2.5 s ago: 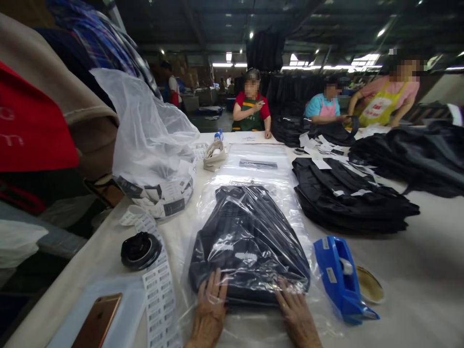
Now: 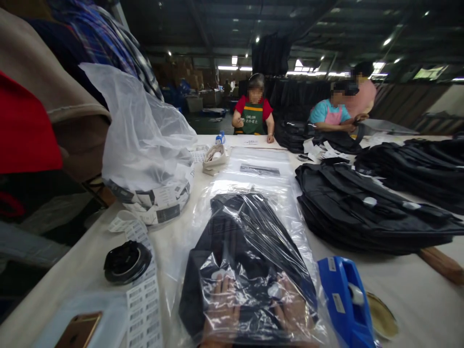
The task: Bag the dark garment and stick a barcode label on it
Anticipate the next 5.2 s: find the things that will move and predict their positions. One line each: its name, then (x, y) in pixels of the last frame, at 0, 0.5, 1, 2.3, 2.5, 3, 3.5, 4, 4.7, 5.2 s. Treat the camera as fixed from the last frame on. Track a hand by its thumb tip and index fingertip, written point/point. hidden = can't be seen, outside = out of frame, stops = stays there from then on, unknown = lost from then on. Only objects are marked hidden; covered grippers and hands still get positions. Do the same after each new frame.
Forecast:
clear plastic garment bag: (248, 271) (250, 277) (250, 294) (242, 282) (245, 299) (254, 327) (253, 311) (253, 301) (254, 309) (253, 307)
right hand: (276, 300)/(274, 281) (280, 306)/(283, 282) (280, 322)/(281, 295) (278, 318)/(282, 295) (286, 335)/(289, 311) outside outside outside (311, 336)/(315, 343) outside

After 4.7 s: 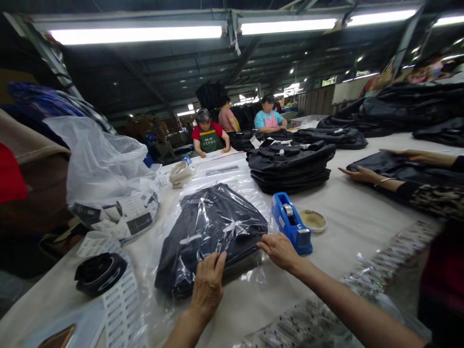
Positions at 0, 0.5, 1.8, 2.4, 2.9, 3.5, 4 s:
left hand: (214, 269)/(225, 258) (233, 263)/(250, 255) (230, 264)/(250, 254) (235, 265)/(250, 255) (241, 266)/(250, 255) stops
right hand: (257, 243)/(263, 248) (275, 243)/(274, 247) (304, 227)/(305, 236) (311, 253)/(313, 258) (256, 250)/(257, 254) (254, 243)/(255, 247) (258, 235)/(257, 233)

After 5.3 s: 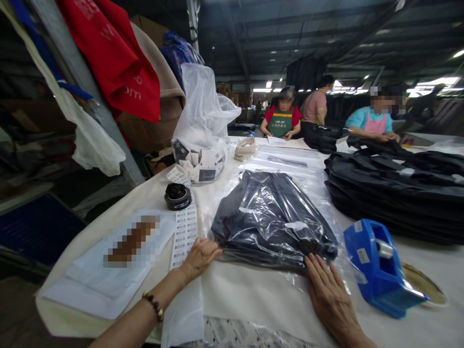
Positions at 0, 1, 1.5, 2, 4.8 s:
left hand: (221, 249)/(213, 257) (222, 245)/(217, 254) (222, 243)/(216, 253) (224, 245)/(219, 251) (229, 216)/(225, 220)

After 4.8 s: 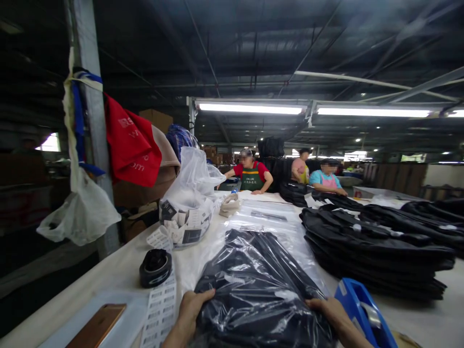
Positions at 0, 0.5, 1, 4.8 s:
dark folded garment: (257, 293) (262, 319) (264, 307) (232, 318)
clear plastic garment bag: (257, 293) (262, 319) (263, 308) (232, 318)
left hand: (215, 291)/(211, 298) (203, 326)/(195, 327) (211, 307)/(212, 303) unknown
right hand: (310, 300)/(313, 308) (327, 329)/(335, 331) (311, 300)/(314, 305) (224, 286)/(226, 279)

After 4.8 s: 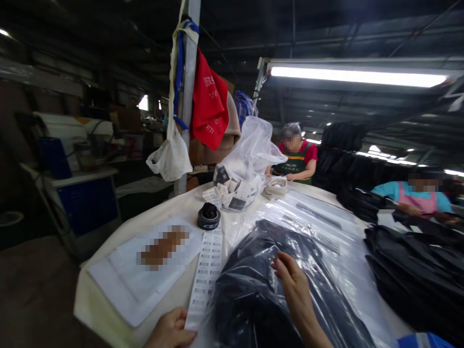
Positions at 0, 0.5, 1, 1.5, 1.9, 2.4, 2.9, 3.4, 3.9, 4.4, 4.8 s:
strip of barcode labels: hidden (202, 273) (205, 266) (207, 258) (208, 257) (208, 256) (207, 257) (208, 257) (208, 258) (207, 259) (205, 267)
small barcode label: hidden hidden hidden hidden hidden hidden (195, 286) (196, 288) (196, 289) (198, 285) (215, 293)
right hand: (279, 258)/(277, 252) (214, 331)/(206, 318) (205, 297)/(198, 286) (197, 294)/(195, 287) (198, 290)/(196, 287) (198, 292)/(197, 286) (195, 291)/(196, 290) (197, 290)/(198, 287) (199, 288)/(195, 293) (202, 291)/(200, 289) (219, 298)/(221, 286)

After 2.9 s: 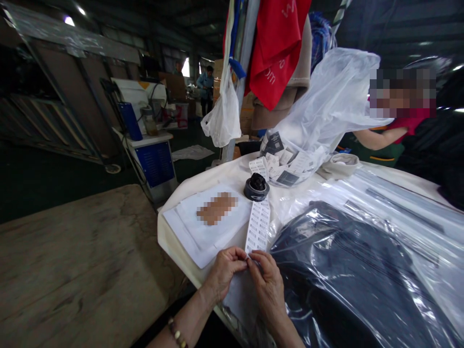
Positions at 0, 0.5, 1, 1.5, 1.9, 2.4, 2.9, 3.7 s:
strip of barcode labels: (257, 229) (258, 229) (258, 230) (258, 232) (258, 240) (264, 235) stops
small barcode label: (249, 255) (249, 257) (250, 257) (252, 255) (279, 274) (309, 322) (350, 277) (373, 242)
left hand: (249, 267)/(249, 261) (248, 269)/(248, 262) (249, 271)/(249, 264) (250, 259)/(249, 260) (252, 249)/(249, 253) (313, 306)/(300, 316) (354, 269)/(338, 276) (374, 240)/(371, 239)
right hand: (250, 260)/(248, 258) (252, 260)/(251, 256) (253, 259)/(248, 260) (258, 262)/(253, 259) (284, 281)/(286, 269) (311, 335)/(320, 331) (388, 321)/(374, 295) (365, 313)/(341, 274)

